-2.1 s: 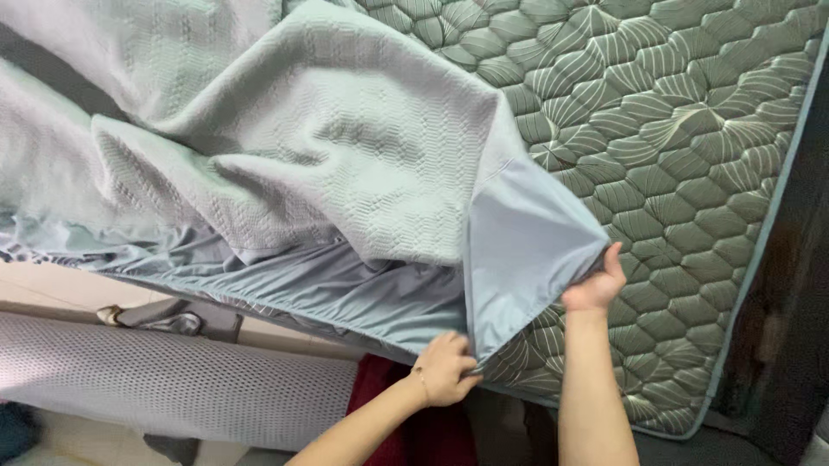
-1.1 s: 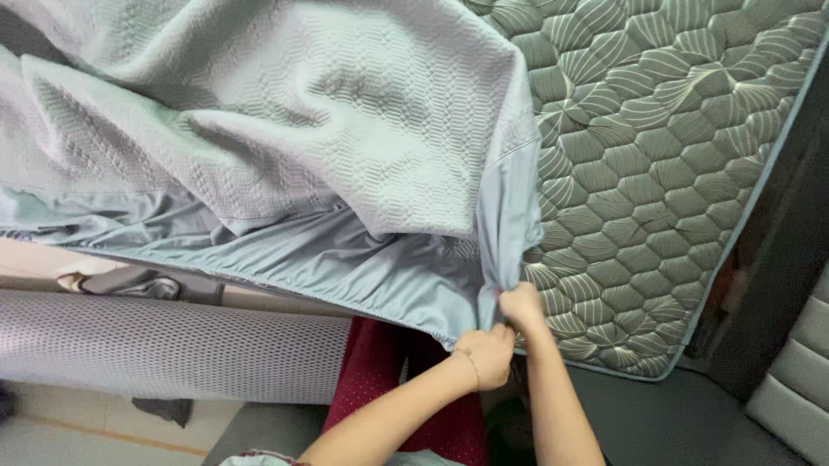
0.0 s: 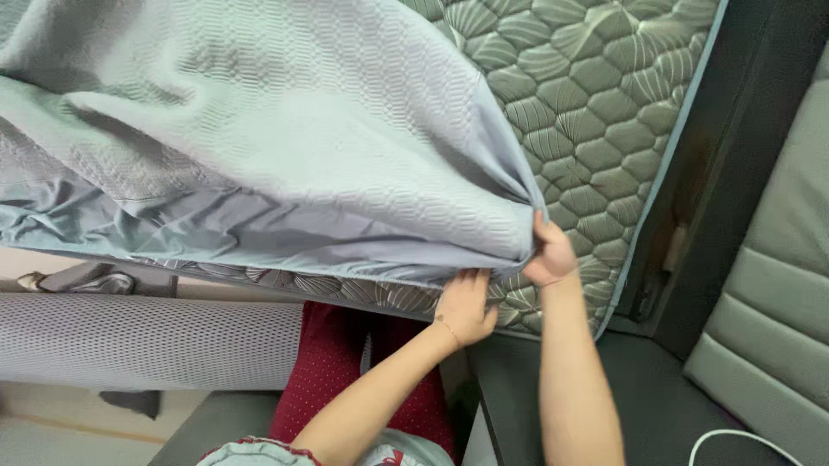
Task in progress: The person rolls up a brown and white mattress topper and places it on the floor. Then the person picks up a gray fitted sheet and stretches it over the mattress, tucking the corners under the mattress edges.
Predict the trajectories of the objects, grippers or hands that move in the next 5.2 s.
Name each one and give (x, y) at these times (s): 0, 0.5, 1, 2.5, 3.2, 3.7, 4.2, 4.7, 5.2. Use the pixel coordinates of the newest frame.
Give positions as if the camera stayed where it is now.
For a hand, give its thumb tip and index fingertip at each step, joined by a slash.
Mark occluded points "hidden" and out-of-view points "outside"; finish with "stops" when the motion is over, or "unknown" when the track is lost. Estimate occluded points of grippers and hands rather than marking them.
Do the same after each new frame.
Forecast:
gray fitted sheet: (246, 129) (289, 145) (314, 157) (365, 161) (376, 174) (378, 171) (398, 177) (393, 173) (377, 170)
green quilted leaf-pattern mattress: (596, 104) (596, 104) (596, 104) (596, 104) (596, 104) (596, 104) (596, 104) (596, 104) (583, 174)
left hand: (496, 310)/(486, 265) (510, 328)/(511, 312) (544, 345)/(542, 323) (559, 256)/(552, 250) (556, 300)/(571, 275) (538, 275)/(540, 269) (559, 268)/(567, 260) (582, 262)/(586, 257) (579, 270)/(583, 260)
right hand: (538, 212)/(510, 205) (594, 277)/(572, 277) (660, 301)/(645, 302) (584, 355)/(582, 338) (619, 338)/(622, 331) (603, 326)/(608, 333) (596, 327)/(595, 328) (555, 333)/(557, 332) (544, 324)/(532, 324)

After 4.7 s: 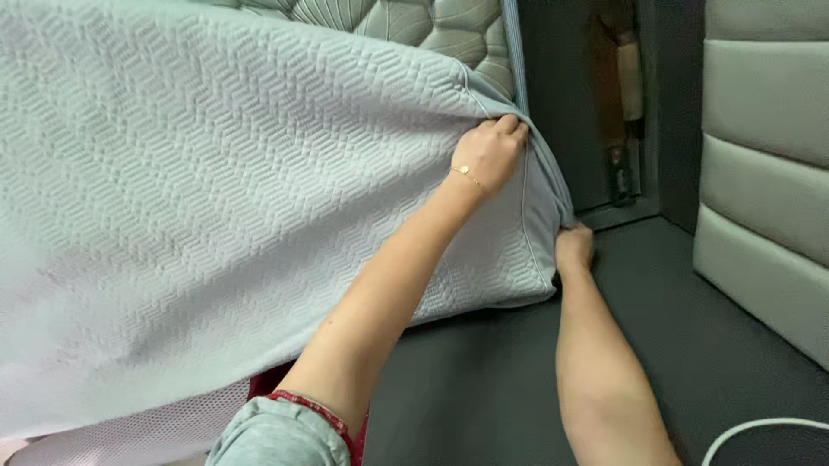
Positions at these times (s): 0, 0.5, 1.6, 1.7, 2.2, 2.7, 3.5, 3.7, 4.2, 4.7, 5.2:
gray fitted sheet: (220, 194) (210, 200) (158, 232) (162, 234) (233, 258) (266, 280) (360, 289) (336, 275) (341, 259) (339, 276) (332, 262)
green quilted leaf-pattern mattress: (408, 23) (433, 17) outside outside (359, 11) outside outside outside outside outside outside
left hand: (519, 141)/(522, 130) (512, 160)/(514, 141) (452, 328)/(448, 315) (494, 338)/(490, 306) (563, 236)/(560, 222) (558, 212)/(543, 198) (572, 228)/(542, 199) (572, 225)/(538, 195) (566, 233)/(534, 197) (579, 224)/(543, 194) (567, 210)/(540, 186)
right hand: (567, 230)/(574, 225) (557, 221)/(546, 226) (554, 186)/(538, 192) (551, 189)/(534, 192) (551, 197)/(536, 199) (562, 236)/(549, 230) (523, 299)/(524, 292) (557, 271)/(550, 276) (518, 195)/(507, 192) (518, 253)/(517, 251) (522, 254)/(518, 240)

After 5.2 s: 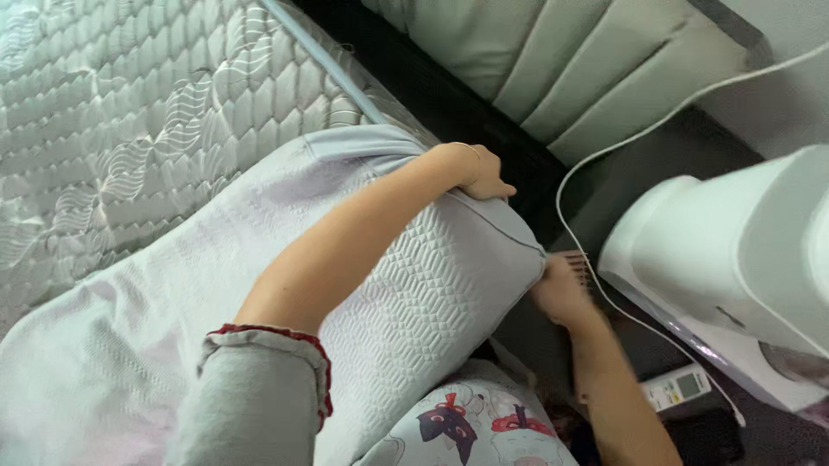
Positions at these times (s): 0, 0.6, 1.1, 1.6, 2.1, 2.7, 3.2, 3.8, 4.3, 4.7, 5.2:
gray fitted sheet: (201, 291) (185, 341) (226, 369) (279, 369) stops
green quilted leaf-pattern mattress: (143, 116) (96, 146) (231, 130) (132, 207) stops
left hand: (511, 191)/(485, 186) (503, 156)/(498, 135) (233, 418)/(233, 418) (244, 368)/(218, 353) (267, 432)/(234, 408) outside outside outside (6, 463)/(9, 437) outside outside
right hand: (521, 271)/(516, 258) (499, 201)/(498, 217) (498, 163)/(496, 179) (164, 157)/(209, 146) (287, 389)/(273, 343) outside outside outside (14, 412)/(29, 387) outside outside

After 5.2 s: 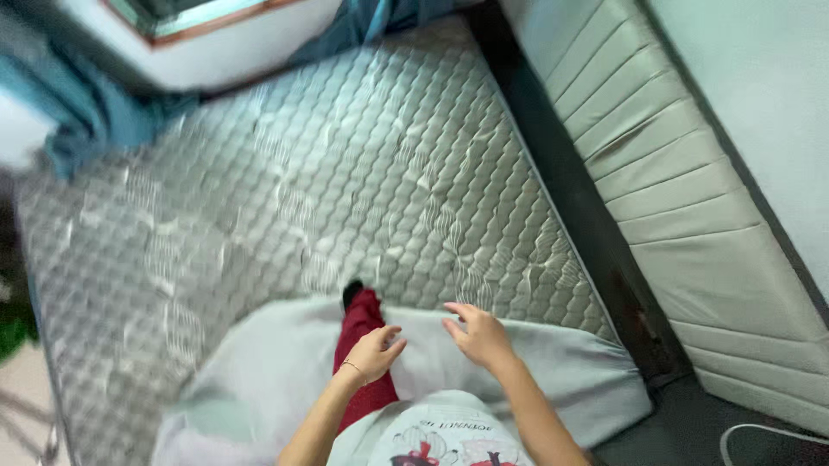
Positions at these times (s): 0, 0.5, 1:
left hand: (405, 342)/(399, 327) (442, 209)/(443, 204) (483, 234)/(484, 234)
right hand: (446, 322)/(449, 305) (453, 236)/(462, 233) (477, 262)/(477, 269)

